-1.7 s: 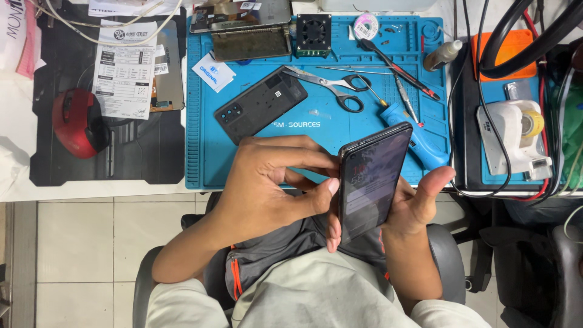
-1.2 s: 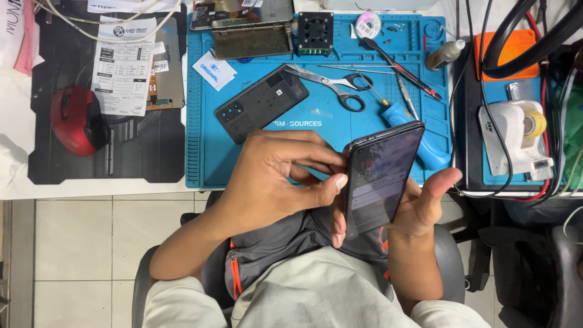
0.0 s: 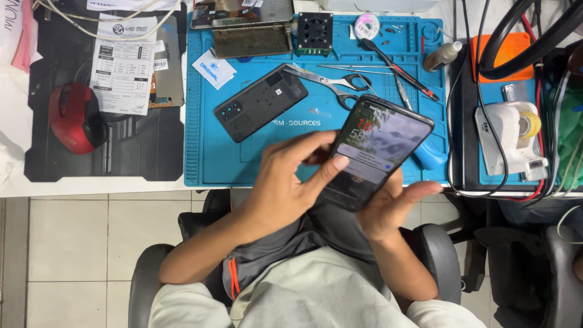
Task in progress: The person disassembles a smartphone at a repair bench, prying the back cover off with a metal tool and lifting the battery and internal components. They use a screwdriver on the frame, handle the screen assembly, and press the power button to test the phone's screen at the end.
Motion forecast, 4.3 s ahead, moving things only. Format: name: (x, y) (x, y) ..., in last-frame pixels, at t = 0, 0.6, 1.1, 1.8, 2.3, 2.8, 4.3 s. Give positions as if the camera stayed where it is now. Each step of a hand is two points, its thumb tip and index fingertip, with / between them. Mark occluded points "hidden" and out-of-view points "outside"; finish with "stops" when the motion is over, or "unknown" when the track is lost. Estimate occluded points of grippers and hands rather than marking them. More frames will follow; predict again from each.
black smartphone: (373, 153) (307, 138) (287, 122) (305, 120) (304, 122) (309, 127) (307, 131)
left hand: (348, 158)/(346, 137) (311, 125)/(245, 61) (324, 120)/(255, 54) (356, 130)/(276, 53) (355, 134)/(274, 57) (358, 146)/(279, 61) (361, 152)/(269, 72)
right hand: (442, 188)/(371, 133) (369, 148)/(373, 132) (341, 182)/(337, 169) (354, 184)/(354, 168) (351, 179)/(353, 165) (350, 188)/(355, 170) (348, 190)/(359, 172)

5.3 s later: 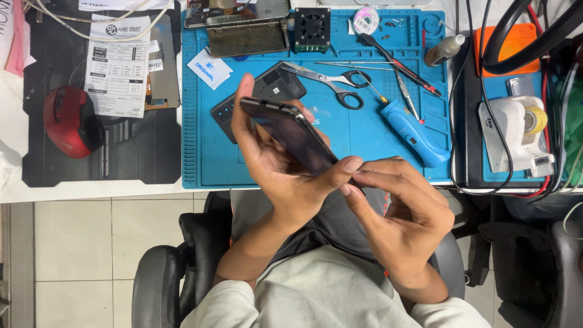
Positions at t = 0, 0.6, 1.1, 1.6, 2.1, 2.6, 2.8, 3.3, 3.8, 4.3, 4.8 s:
black smartphone: (299, 141) (300, 137) (304, 135) (307, 133) (309, 135) (306, 136) (305, 136) (308, 137) stops
left hand: (356, 161)/(248, 90) (335, 147)/(251, 95) (326, 142)/(254, 94) (329, 148)/(252, 94) (328, 151)/(255, 95) (318, 152)/(251, 94) (316, 155)/(251, 96) (315, 157)/(252, 95) (309, 156)/(255, 95) (350, 158)/(257, 91) (322, 148)/(250, 96)
right hand: (347, 187)/(359, 171) (343, 169)/(365, 166) (338, 170)/(363, 161) (344, 167)/(366, 154) (343, 168)/(364, 151) (340, 167)/(362, 150) (341, 168)/(363, 151) (342, 167)/(363, 151) (343, 169)/(377, 147) (350, 169)/(378, 150) (347, 175)/(372, 156)

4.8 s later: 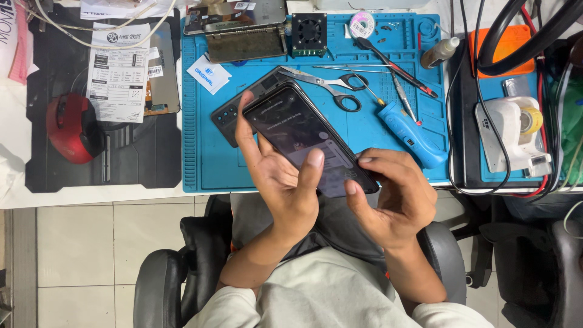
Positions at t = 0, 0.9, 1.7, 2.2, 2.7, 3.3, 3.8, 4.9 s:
black smartphone: (309, 138) (301, 144) (307, 145) (306, 144) (302, 145) (304, 149) (300, 149) (294, 156)
left hand: (321, 151)/(249, 101) (338, 151)/(256, 91) (348, 154)/(263, 90) (349, 154)/(267, 92) (346, 152)/(256, 100) (350, 158)/(253, 104) (347, 159)/(250, 107) (341, 167)/(239, 118)
right hand: (346, 178)/(370, 158) (356, 192)/(351, 175) (359, 198)/(358, 172) (356, 187)/(360, 158) (356, 182)/(362, 161) (361, 186)/(365, 172) (358, 184)/(367, 167) (350, 187)/(374, 155)

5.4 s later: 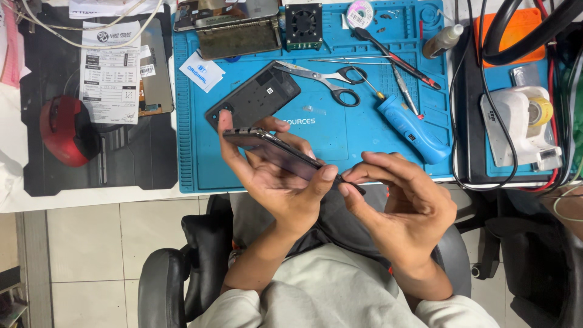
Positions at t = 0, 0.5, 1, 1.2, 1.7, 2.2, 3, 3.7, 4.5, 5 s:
black smartphone: (291, 159) (295, 150) (295, 151) (295, 150) (291, 147) (299, 148) (296, 146) (298, 146) (302, 150) (310, 154)
left hand: (332, 170)/(225, 122) (298, 164)/(235, 113) (299, 166)/(234, 112) (295, 164)/(233, 110) (321, 149)/(241, 104) (333, 149)/(251, 98) (332, 148)/(250, 95) (338, 151)/(253, 97) (340, 153)/(257, 102) (346, 165)/(275, 97)
right hand: (341, 187)/(370, 148) (345, 178)/(373, 143) (345, 175)/(356, 165) (345, 173)/(359, 160) (351, 186)/(346, 171) (357, 195)/(353, 173) (361, 193)/(353, 173) (356, 193)/(353, 168) (358, 186)/(359, 158) (360, 200)/(367, 174)

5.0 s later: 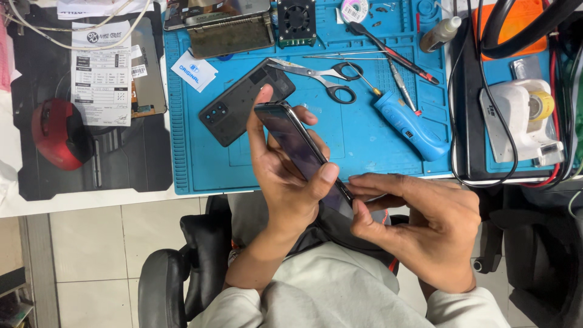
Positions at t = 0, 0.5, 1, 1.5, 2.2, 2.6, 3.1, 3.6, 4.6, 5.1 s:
black smartphone: (302, 155) (298, 157) (293, 155) (310, 164) (324, 159) (329, 159) (331, 149) (333, 139) (329, 147) (306, 144)
left hand: (339, 166)/(266, 97) (336, 169)/(254, 102) (337, 168)/(246, 105) (330, 177)/(266, 108) (361, 181)/(291, 103) (362, 186)/(303, 105) (341, 184)/(328, 90) (324, 167)/(346, 77) (306, 138)/(348, 102) (287, 150)/(270, 96)
right hand: (354, 201)/(360, 175) (353, 199)/(359, 174) (355, 197)/(356, 173) (354, 193)/(351, 157) (359, 153)/(361, 117) (376, 137)/(374, 122) (378, 135)/(380, 122) (373, 122)/(361, 98) (370, 161)/(354, 142) (362, 157)/(324, 132)

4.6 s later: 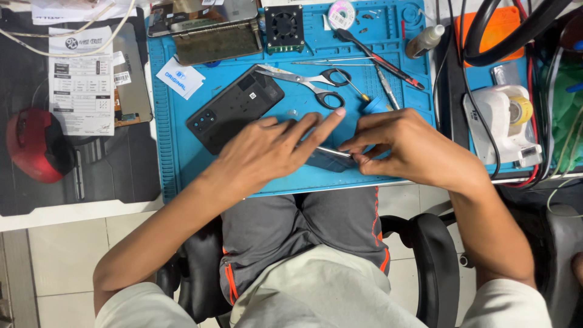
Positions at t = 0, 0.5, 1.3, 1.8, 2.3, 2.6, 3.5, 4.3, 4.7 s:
black smartphone: (319, 154) (296, 152) (292, 151) (286, 150) (286, 150) (284, 150) (288, 155) (305, 161) (306, 169)
left hand: (296, 144)/(337, 109) (277, 157)/(259, 104) (284, 161)/(257, 105) (286, 162)/(246, 102) (299, 164)/(224, 103) (300, 162)/(222, 104) (304, 141)/(231, 120) (305, 168)/(237, 137) (309, 183)/(241, 149)
right hand: (360, 166)/(344, 148) (352, 164)/(313, 139) (317, 155)/(302, 139) (299, 153)/(297, 141) (294, 147)/(290, 139) (285, 148)/(263, 136) (263, 156)/(242, 151) (283, 121)/(258, 111) (282, 134)/(270, 108)

